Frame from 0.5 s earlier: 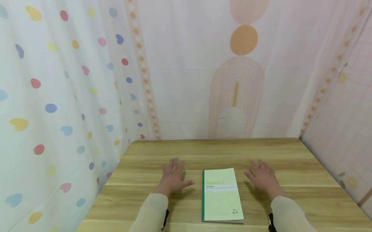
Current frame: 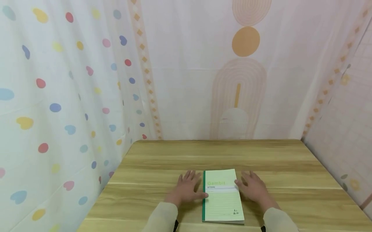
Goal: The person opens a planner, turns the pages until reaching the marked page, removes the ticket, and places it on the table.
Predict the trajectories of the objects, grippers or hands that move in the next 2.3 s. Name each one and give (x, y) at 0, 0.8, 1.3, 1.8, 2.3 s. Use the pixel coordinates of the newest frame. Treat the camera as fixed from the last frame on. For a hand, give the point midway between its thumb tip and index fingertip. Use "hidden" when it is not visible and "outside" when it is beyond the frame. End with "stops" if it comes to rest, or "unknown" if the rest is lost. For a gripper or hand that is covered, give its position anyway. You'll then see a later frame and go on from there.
right hand: (230, 175) (226, 182) (225, 181) (222, 172) (204, 164)

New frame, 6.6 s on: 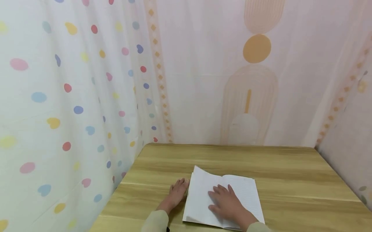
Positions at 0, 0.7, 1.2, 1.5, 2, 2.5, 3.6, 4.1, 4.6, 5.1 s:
left hand: (181, 180) (186, 192) stops
right hand: (200, 197) (212, 193) (236, 186) (241, 184) (240, 185) (240, 185) (236, 176) (227, 169) (206, 196) (207, 206)

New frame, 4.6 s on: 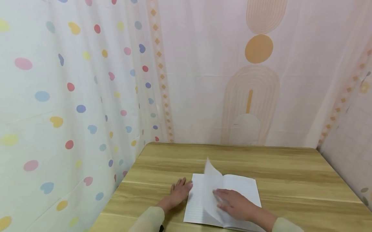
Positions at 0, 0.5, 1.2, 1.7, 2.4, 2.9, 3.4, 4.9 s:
left hand: (184, 182) (187, 191) stops
right hand: (207, 195) (207, 205) (234, 187) (241, 183) (239, 188) (238, 191) (237, 191) (227, 172)

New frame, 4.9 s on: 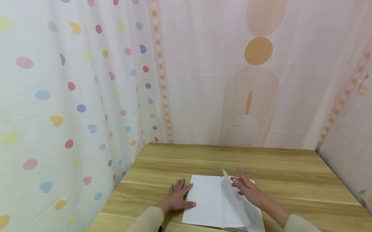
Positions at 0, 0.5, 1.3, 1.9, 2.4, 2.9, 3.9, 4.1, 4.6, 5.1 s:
right hand: (226, 173) (218, 179) (215, 202) (240, 187) (239, 187) (237, 184) (229, 172) (224, 174) (206, 200) (210, 203)

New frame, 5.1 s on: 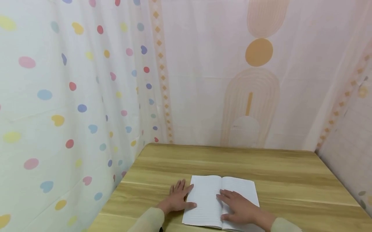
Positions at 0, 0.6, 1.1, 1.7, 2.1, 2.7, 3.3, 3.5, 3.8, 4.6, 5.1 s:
right hand: (210, 204) (237, 189) (239, 188) (237, 188) (236, 183) (233, 171) (209, 199) (207, 209) (212, 204) unknown

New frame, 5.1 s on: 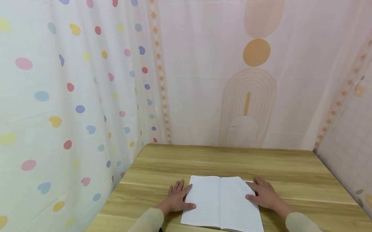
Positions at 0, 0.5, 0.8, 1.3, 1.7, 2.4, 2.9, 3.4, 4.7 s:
left hand: (185, 193) (185, 193) (185, 192) (182, 184) (186, 193) stops
right hand: (236, 188) (231, 179) (231, 168) (206, 208) (219, 199) (238, 186) (238, 185) (236, 182) (240, 180)

